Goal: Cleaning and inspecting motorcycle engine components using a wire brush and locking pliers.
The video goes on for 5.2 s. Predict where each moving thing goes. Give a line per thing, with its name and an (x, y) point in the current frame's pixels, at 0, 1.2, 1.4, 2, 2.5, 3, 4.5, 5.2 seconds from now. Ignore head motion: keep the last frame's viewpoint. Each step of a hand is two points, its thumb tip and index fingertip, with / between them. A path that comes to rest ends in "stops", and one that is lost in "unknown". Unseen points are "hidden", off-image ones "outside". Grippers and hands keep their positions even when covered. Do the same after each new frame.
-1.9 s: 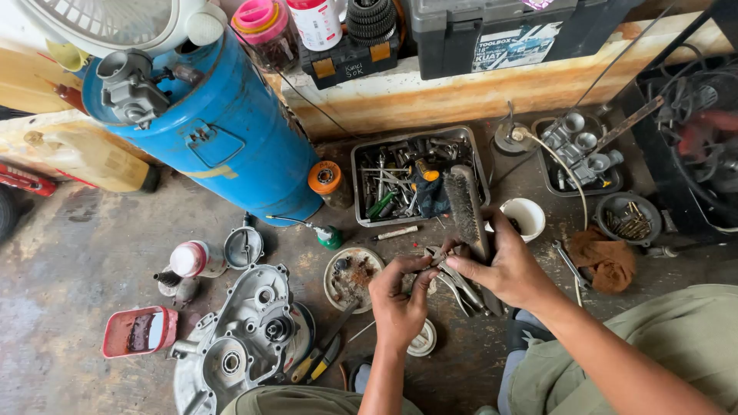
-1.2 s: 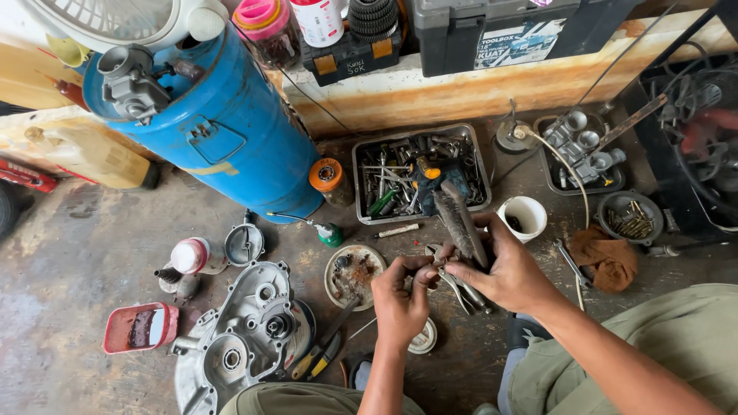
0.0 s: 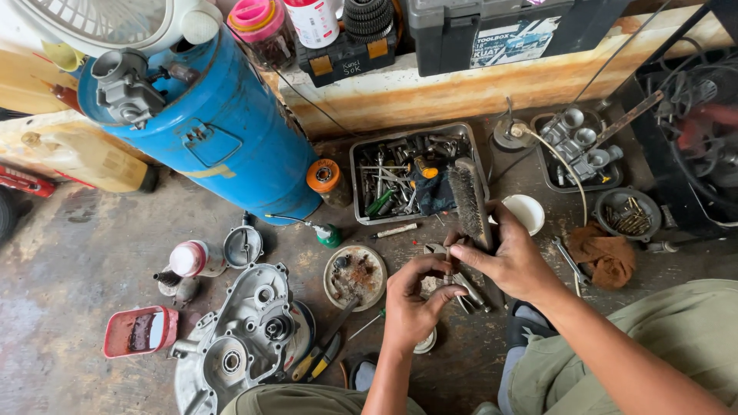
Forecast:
wire brush: (475, 216) (445, 244) (452, 233) (459, 227) (426, 244) (423, 250) (453, 207) (460, 224)
small rusty threaded bolt: (447, 270) (417, 260) (415, 252) (403, 248) (411, 254) (407, 255) (412, 250) (425, 250)
left hand: (470, 294)/(449, 272) (429, 264)/(423, 266) (419, 264)/(416, 266) (398, 262)/(404, 253) (419, 259)/(421, 252) (415, 262)/(417, 257) (397, 261)/(408, 256) (421, 265)/(419, 251)
right hand: (457, 254)/(465, 221) (471, 259)/(452, 233) (481, 247)/(460, 221) (482, 247)/(467, 221) (447, 256)/(431, 222) (446, 251)/(427, 230) (463, 238)/(465, 205) (461, 253)/(461, 205)

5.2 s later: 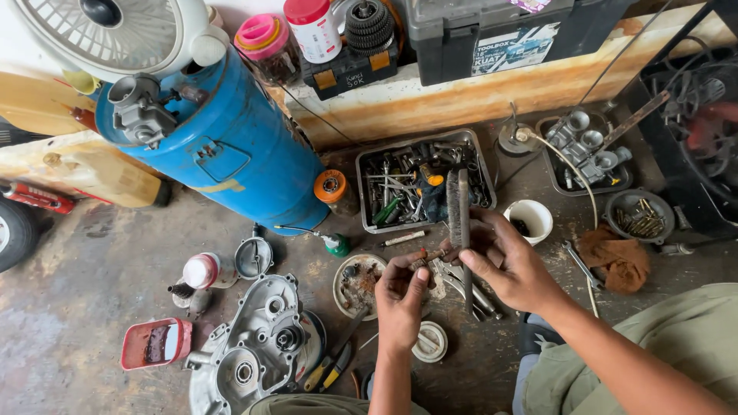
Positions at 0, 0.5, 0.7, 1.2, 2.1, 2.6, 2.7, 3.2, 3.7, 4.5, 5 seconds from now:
wire brush: (462, 231) (455, 240) (456, 239) (456, 248) (468, 241) (471, 242) (474, 238) (463, 229) (435, 251) (436, 247) (430, 254)
small rusty threaded bolt: (429, 257) (427, 260) (429, 262) (430, 259) (437, 266) (440, 266) (443, 265) (440, 267) (418, 265) (409, 264) (407, 261)
left hand: (426, 272)/(424, 258) (422, 270)/(422, 256) (424, 272)/(423, 258) (433, 267)/(428, 261) (442, 277)/(434, 263) (441, 281)/(433, 268) (438, 282)/(432, 270) (443, 279)/(440, 277) (426, 272)/(423, 275) (418, 268)/(418, 270) (413, 270)/(416, 267)
right hand: (465, 259)/(463, 212) (457, 271)/(453, 227) (459, 269)/(455, 224) (458, 266)/(448, 234) (469, 252)/(454, 212) (477, 242)/(460, 217) (478, 241)/(463, 214) (466, 252)/(459, 208) (464, 264)/(449, 240) (460, 263)/(443, 240) (457, 269)/(436, 245)

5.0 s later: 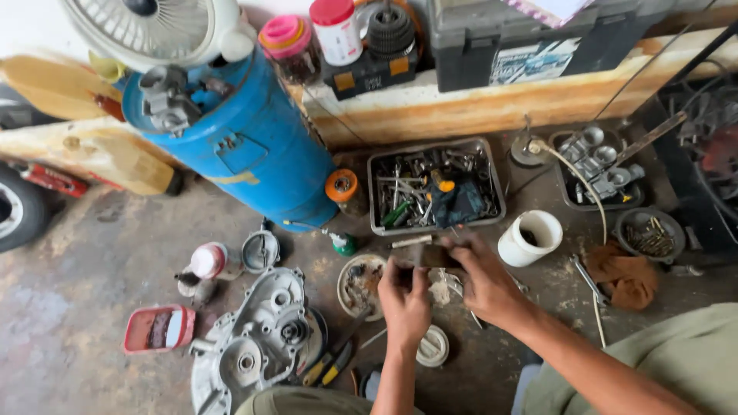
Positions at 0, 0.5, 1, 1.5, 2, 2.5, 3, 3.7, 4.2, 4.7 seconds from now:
wire brush: (438, 255) (451, 232) (438, 245) (470, 221) (456, 239) (458, 243) (443, 243) (449, 296) (458, 315) (458, 315)
small rusty threaded bolt: (415, 261) (426, 251) (429, 264) (427, 253) (424, 254) (421, 255) (410, 254) (351, 251) (396, 253) (409, 253)
small steel wrench: (519, 285) (519, 285) (519, 285) (519, 285) (519, 285) (519, 285) (519, 285) (519, 285) (477, 254) (474, 259)
left hand: (420, 270)/(423, 267) (431, 269)/(424, 265) (442, 269)/(429, 273) (430, 269)/(420, 261) (429, 264)/(432, 265) (419, 261)/(425, 273) (407, 260)/(413, 275) (352, 258)/(355, 258) (397, 260)/(398, 258) (409, 262)/(412, 257)
right hand: (464, 271)/(444, 247) (469, 263)/(468, 228) (471, 264)/(452, 231) (488, 244)/(486, 218) (471, 260)/(469, 227) (490, 258)/(469, 233) (456, 257)/(456, 242) (448, 311)/(457, 295) (493, 273)/(496, 265) (480, 281)/(492, 275)

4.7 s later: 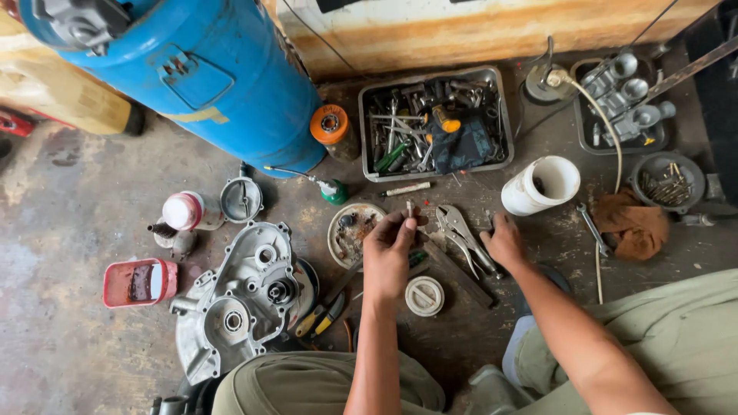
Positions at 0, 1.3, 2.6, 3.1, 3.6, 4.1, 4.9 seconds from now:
locking pliers: (466, 240) (474, 212) (461, 221) (462, 221) (452, 217) stops
small rusty threaded bolt: (411, 211) (394, 181) (417, 191) (419, 191) (403, 195) (399, 195) (411, 183)
small steel wrench: (490, 222) (481, 226) (490, 224) (500, 223) (506, 226) (495, 236) (497, 236)
left hand: (411, 221)/(414, 215) (398, 196)/(391, 187) (424, 211)/(408, 210) (419, 209)/(403, 210) (487, 230)/(474, 210) (481, 233)/(473, 219) (403, 207)/(397, 198)
right hand: (482, 233)/(495, 227) (496, 258)/(482, 222) (494, 255)/(496, 205) (496, 256)/(498, 212) (491, 254)/(487, 219) (480, 256)/(483, 226) (482, 256)/(485, 236)

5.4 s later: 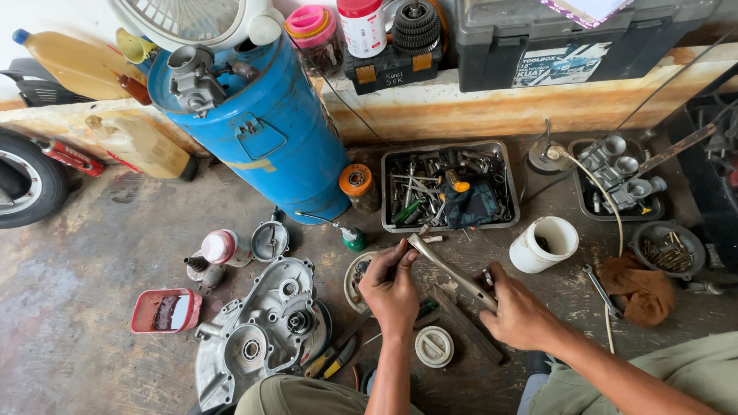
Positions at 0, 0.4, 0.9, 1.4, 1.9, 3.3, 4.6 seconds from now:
locking pliers: (453, 274) (454, 273) (453, 272) (444, 269) (416, 277) (446, 266) (454, 268)
small rusty threaded bolt: (419, 235) (419, 235) (418, 236) (408, 236) (388, 236) (461, 250) (470, 249)
small steel wrench: (488, 278) (487, 278) (490, 277) (492, 272) (494, 260) (478, 262) (521, 260)
left hand: (414, 253)/(408, 245) (412, 252)/(409, 243) (414, 253)/(408, 244) (428, 260)/(414, 252) (423, 259)/(434, 261) (466, 277)/(457, 253) (470, 279)/(460, 274)
right hand: (483, 309)/(484, 288) (485, 310)/(484, 288) (481, 303)/(488, 275) (468, 295)/(495, 277) (486, 274)/(491, 269) (482, 282)/(474, 258) (495, 277)/(500, 259)

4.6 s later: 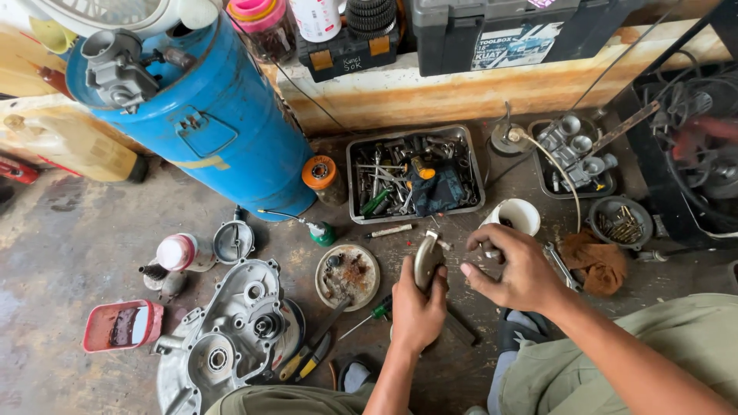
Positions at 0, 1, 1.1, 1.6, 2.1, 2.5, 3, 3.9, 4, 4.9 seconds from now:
small steel wrench: (491, 251) (477, 255) (476, 255) (469, 249) (465, 249) (465, 254) (477, 256) (476, 253) (477, 252) (483, 256)
left hand: (443, 273)/(434, 268) (437, 275)/(425, 270) (438, 275)/(427, 271) (436, 274)/(427, 268) (431, 271)/(420, 265) (428, 271)/(418, 265) (423, 276)/(415, 261) stops
right hand: (467, 270)/(472, 251) (456, 269)/(461, 244) (457, 262)/(462, 250) (465, 261)/(459, 247) (464, 263)/(455, 252) (462, 265)/(462, 256) (465, 266)/(463, 243) (464, 266)/(469, 248) (463, 265)/(469, 248) (460, 268)/(466, 264)

